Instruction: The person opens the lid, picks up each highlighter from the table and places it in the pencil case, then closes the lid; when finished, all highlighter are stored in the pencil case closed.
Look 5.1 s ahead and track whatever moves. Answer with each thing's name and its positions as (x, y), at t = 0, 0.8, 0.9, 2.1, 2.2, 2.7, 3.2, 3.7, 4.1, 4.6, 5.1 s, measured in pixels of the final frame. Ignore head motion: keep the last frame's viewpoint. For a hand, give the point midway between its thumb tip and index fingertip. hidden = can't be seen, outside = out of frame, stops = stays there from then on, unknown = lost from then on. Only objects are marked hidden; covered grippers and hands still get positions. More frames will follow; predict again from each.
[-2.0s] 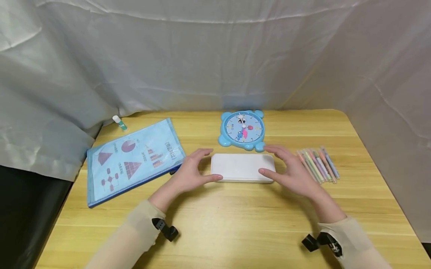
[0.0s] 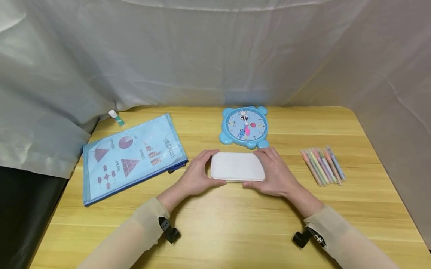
white pencil case: (242, 167) (242, 166) (242, 167) (246, 161) (246, 160) stops
right hand: (249, 168) (249, 164) (250, 164) (268, 141) (268, 140) (270, 134) stops

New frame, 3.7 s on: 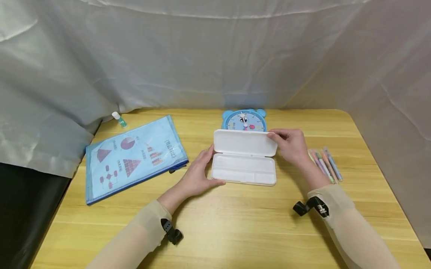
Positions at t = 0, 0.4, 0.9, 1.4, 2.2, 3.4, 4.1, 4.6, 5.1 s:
right hand: (269, 133) (269, 134) (269, 134) (268, 133) (269, 131) (299, 143) (311, 162) (311, 172) (310, 176)

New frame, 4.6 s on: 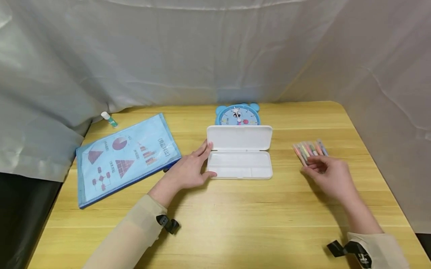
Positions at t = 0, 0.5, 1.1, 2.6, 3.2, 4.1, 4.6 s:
orange highlighter: (302, 161) (303, 163) (300, 163) (287, 149) (262, 151) (239, 162) (239, 164)
right hand: (305, 165) (304, 169) (302, 169) (293, 153) (267, 154) (246, 162) (247, 162)

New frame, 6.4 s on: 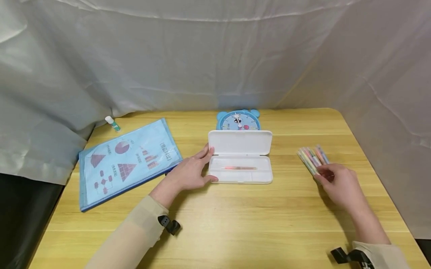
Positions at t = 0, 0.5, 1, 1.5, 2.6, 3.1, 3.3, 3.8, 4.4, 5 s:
gray-green highlighter: (308, 167) (307, 168) (305, 169) (304, 165) (281, 157) (259, 157) (252, 158) (242, 161) (240, 165) (240, 165)
right hand: (317, 173) (313, 176) (310, 176) (311, 171) (287, 162) (267, 160) (260, 161) (249, 162) (249, 164) (261, 160)

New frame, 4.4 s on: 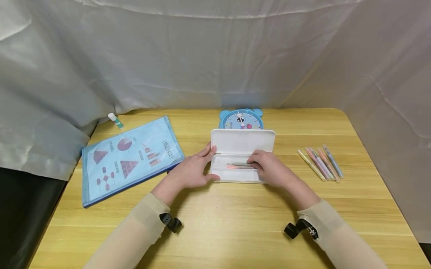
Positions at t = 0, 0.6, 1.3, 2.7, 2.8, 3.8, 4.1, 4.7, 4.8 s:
yellow highlighter: (311, 165) (311, 165) hidden (311, 165) (310, 165) (303, 151) (291, 150) (257, 153) (253, 154)
right hand: (251, 164) (264, 160) (301, 158) (316, 173) (316, 173) (307, 154) (294, 153) (264, 156) (261, 157)

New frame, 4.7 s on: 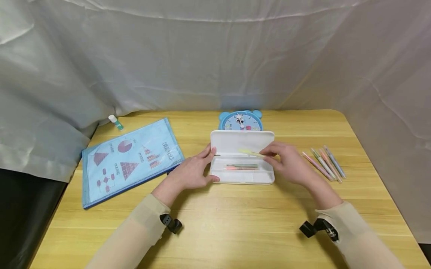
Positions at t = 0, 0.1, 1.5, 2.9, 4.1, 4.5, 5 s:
yellow highlighter: (256, 154) (252, 155) (242, 162) stops
pink-purple highlighter: (317, 167) (317, 167) (317, 167) (317, 167) (310, 157) (292, 156) (270, 158)
right hand: (264, 157) (260, 158) (258, 161) (322, 168) (317, 163) (300, 161) (278, 161)

